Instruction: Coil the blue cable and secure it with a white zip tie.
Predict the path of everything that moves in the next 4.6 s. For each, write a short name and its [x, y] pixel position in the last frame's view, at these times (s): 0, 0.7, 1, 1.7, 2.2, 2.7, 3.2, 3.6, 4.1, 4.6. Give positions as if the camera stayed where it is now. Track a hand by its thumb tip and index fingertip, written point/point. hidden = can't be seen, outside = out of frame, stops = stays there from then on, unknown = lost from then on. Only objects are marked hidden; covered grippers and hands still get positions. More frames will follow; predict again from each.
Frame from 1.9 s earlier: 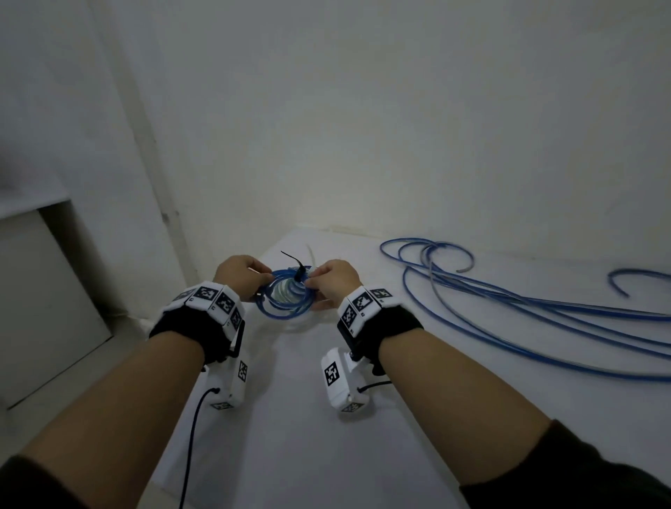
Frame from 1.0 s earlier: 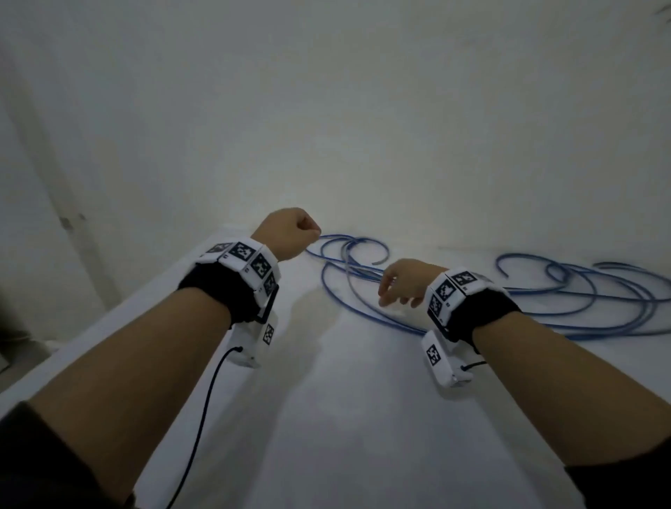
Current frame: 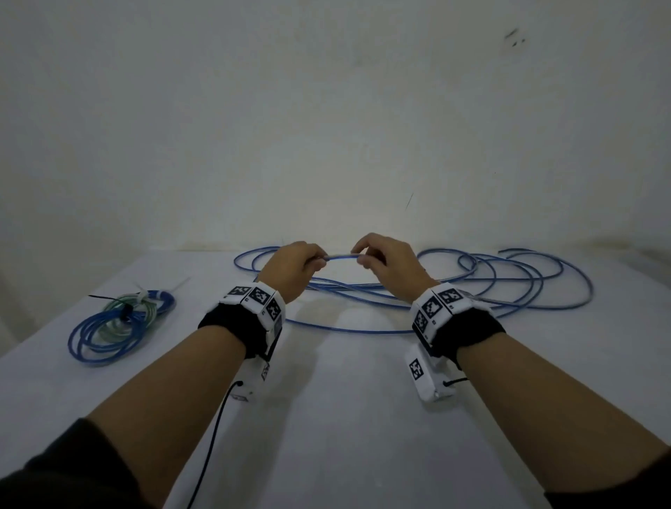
blue cable: [344, 257] [337, 220] [323, 265] [336, 267] [334, 274] [322, 239] [329, 221] [326, 236] [337, 262] [331, 270]
left hand: [320, 257]/[324, 257] [302, 230]/[320, 237] [314, 233]/[329, 232] [328, 251]/[335, 273] [331, 254]/[333, 274] [293, 226]/[302, 239] [312, 216]/[327, 222] [334, 237]/[334, 248] [330, 250]/[334, 265] [329, 246]/[336, 272]
right hand: [360, 257]/[354, 252] [371, 249]/[365, 252] [345, 279]/[332, 269] [342, 258]/[341, 264] [342, 249]/[354, 255] [394, 243]/[392, 250] [385, 247]/[373, 250] [350, 264]/[348, 267] [353, 257]/[349, 260] [361, 245]/[361, 263]

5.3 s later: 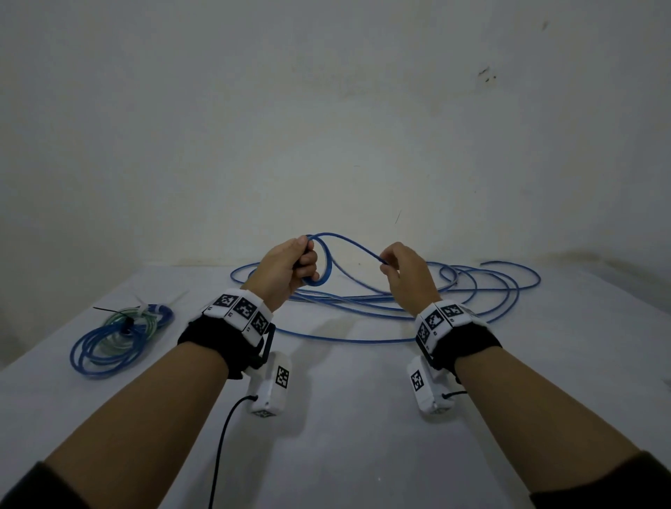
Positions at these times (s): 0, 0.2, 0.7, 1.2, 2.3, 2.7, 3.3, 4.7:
blue cable: [319, 258] [316, 257] [319, 246] [318, 248] [331, 273] [321, 277] [315, 255] [327, 256]
left hand: [304, 237]/[313, 248] [302, 238]/[313, 248] [302, 229]/[310, 238] [322, 248]/[327, 253] [325, 262]/[329, 279] [312, 249]/[315, 269] [295, 235]/[304, 246] [323, 246]/[336, 255]
right hand: [385, 264]/[383, 263] [400, 259]/[395, 259] [385, 254]/[383, 253] [350, 270]/[338, 273] [348, 260]/[343, 270] [362, 265]/[361, 268] [388, 272]/[384, 264] [325, 281]/[331, 290]

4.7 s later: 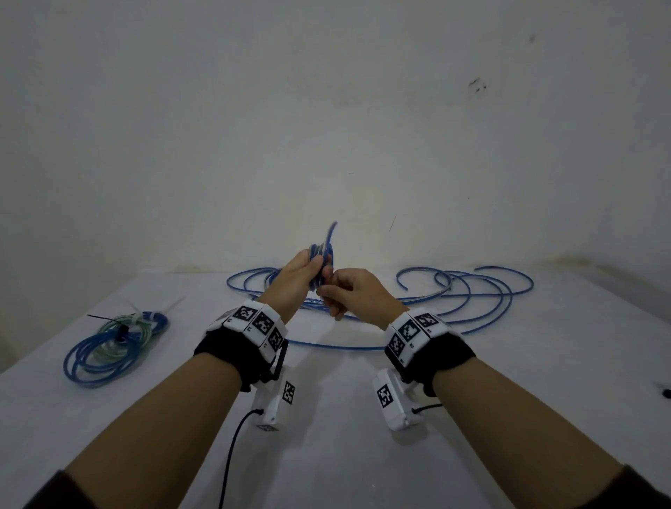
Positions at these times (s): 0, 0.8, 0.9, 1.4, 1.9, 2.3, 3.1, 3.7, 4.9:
blue cable: [322, 262] [331, 291] [337, 288] [405, 284] [551, 324] [599, 342] [564, 333] [422, 298] [339, 299]
white zip tie: hidden hidden hidden hidden hidden hidden outside [471, 267] [335, 276]
left hand: [318, 253]/[331, 261] [327, 257]/[346, 278] [329, 257]/[346, 274] [389, 258]/[399, 267] [540, 286]/[546, 308] [584, 302]/[594, 322] [549, 296]/[563, 315] [407, 269]/[417, 284] [324, 267]/[332, 276]
right hand: [320, 287]/[326, 296] [346, 262]/[330, 257] [349, 261]/[333, 259] [413, 254]/[414, 252] [584, 283]/[571, 296] outside outside [470, 291]/[463, 284] [340, 284]/[348, 277]

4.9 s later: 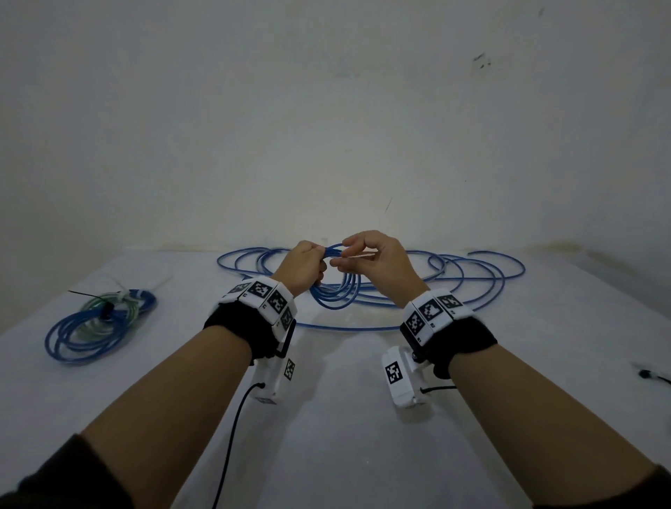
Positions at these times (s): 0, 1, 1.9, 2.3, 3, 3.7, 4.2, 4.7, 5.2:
blue cable: [334, 279] [332, 272] [326, 274] [327, 274] [329, 277] [324, 296] [326, 295] [326, 294] [259, 283]
white zip tie: [331, 255] [339, 234] [338, 243] [341, 248] [341, 251] [336, 262] [338, 256] [336, 247] [260, 246]
left hand: [320, 246]/[328, 256] [326, 241]/[332, 237] [321, 243]/[327, 240] [320, 249]/[328, 247] [322, 253]/[329, 251] [323, 258]/[335, 258] [322, 255]/[334, 258] [318, 253]/[329, 256] [259, 242]/[271, 244]
right hand: [336, 264]/[345, 256] [352, 227]/[346, 234] [348, 247]/[348, 257] [351, 252]/[358, 259] [341, 239]/[338, 249] [335, 238]/[336, 246] [339, 237]/[345, 242] [334, 230]/[338, 237] [267, 240]/[263, 253]

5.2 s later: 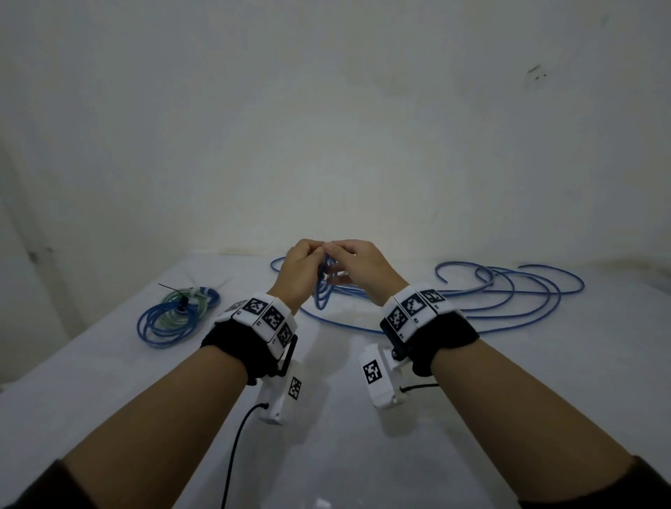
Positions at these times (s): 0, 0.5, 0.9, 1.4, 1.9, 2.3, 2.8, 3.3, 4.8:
blue cable: [324, 281] [229, 292] [131, 322] [136, 338] [155, 338] stops
white zip tie: [319, 250] [242, 247] [153, 273] [158, 305] [162, 308] stops
blue cable: [356, 329] [356, 329] [356, 329] [356, 329] [356, 329] [356, 329] [421, 248] [433, 219] [448, 239]
left hand: [318, 246]/[328, 249] [235, 257]/[239, 251] [157, 286]/[154, 285] [154, 311]/[147, 309] [179, 246]/[193, 236] [320, 265]/[323, 262] [340, 295]/[332, 288] [324, 268]/[323, 269] [381, 249]/[389, 267]
right hand: [326, 245]/[320, 257] [261, 268]/[248, 260] [162, 284]/[163, 290] [156, 316]/[176, 314] [243, 286]/[254, 290] [358, 320]/[361, 314] [398, 280]/[395, 278] [430, 234]/[427, 236] [392, 249]/[395, 250]

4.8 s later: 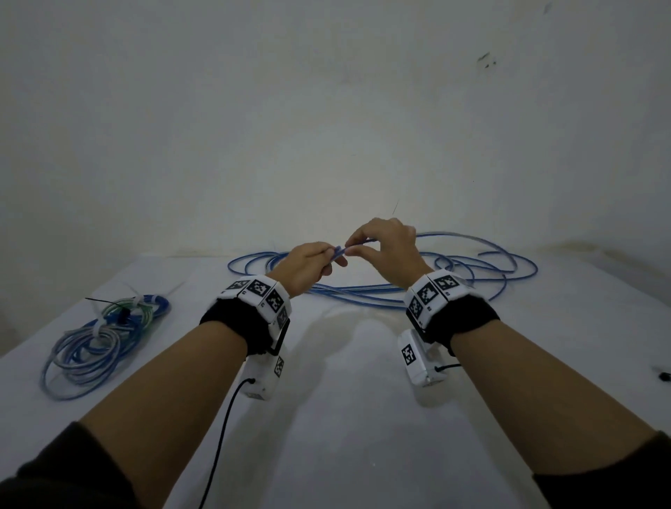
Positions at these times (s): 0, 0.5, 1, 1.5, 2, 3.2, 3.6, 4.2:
blue cable: [346, 250] [335, 250] [318, 223] [315, 237] [317, 243] [306, 246] [289, 245] [287, 250]
left hand: [335, 246]/[344, 264] [322, 225]/[331, 241] [300, 211]/[310, 213] [323, 238]/[328, 247] [319, 240]/[319, 255] [308, 231]/[300, 259] [293, 221]/[293, 250] [286, 230]/[285, 256]
right hand: [345, 245]/[349, 246] [365, 235]/[365, 246] [380, 258]/[377, 259] [343, 261]/[345, 254] [354, 249]/[350, 247] [370, 230]/[368, 234] [357, 253]/[381, 226] [378, 235]/[384, 238]

